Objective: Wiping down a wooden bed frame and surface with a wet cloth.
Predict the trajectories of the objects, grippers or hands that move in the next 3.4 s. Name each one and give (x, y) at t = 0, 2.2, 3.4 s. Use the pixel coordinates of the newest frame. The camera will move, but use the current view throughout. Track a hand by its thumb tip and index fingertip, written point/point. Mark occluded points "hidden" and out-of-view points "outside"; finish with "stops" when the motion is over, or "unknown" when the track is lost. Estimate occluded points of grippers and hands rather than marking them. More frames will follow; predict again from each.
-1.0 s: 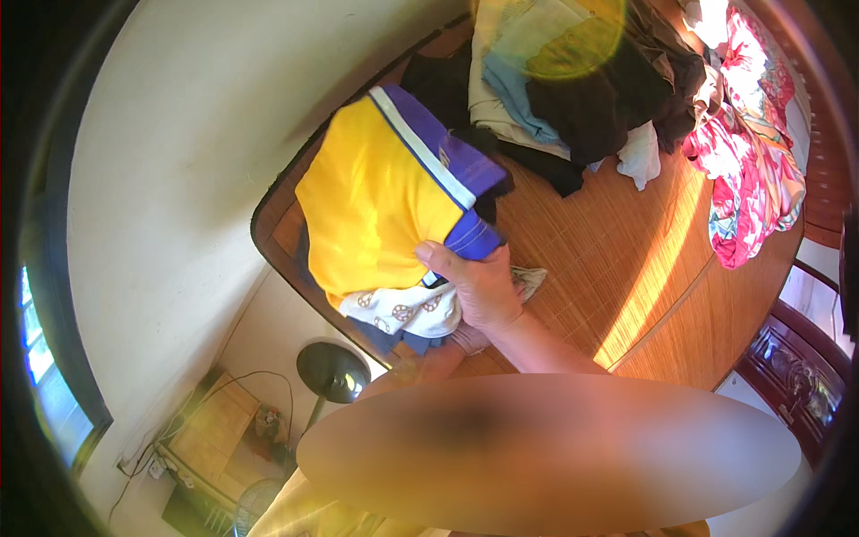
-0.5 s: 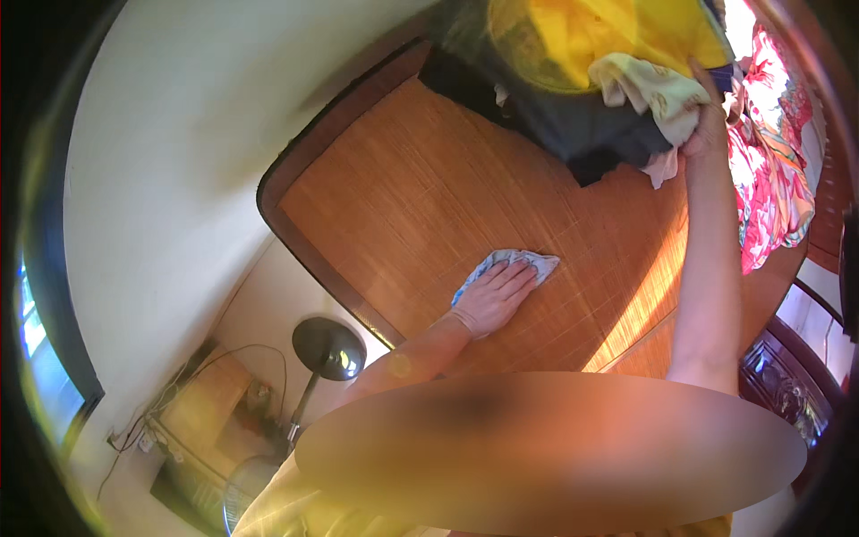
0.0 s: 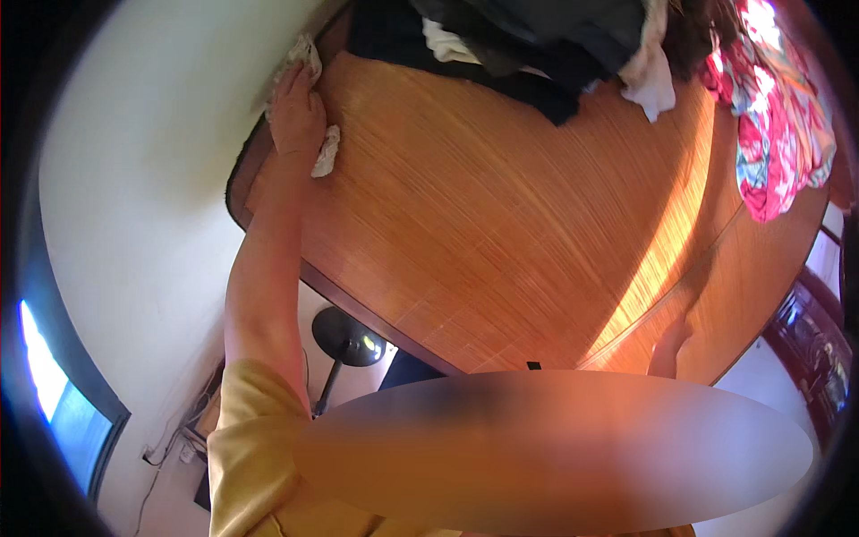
white patterned wiping cloth: (306, 105) (679, 305) (699, 291)
left hand: (327, 91)/(329, 74) (672, 322)/(683, 316) (701, 290)/(712, 289)
right hand: (681, 315)/(683, 327) (653, 383)/(654, 395) (654, 373)/(656, 387)

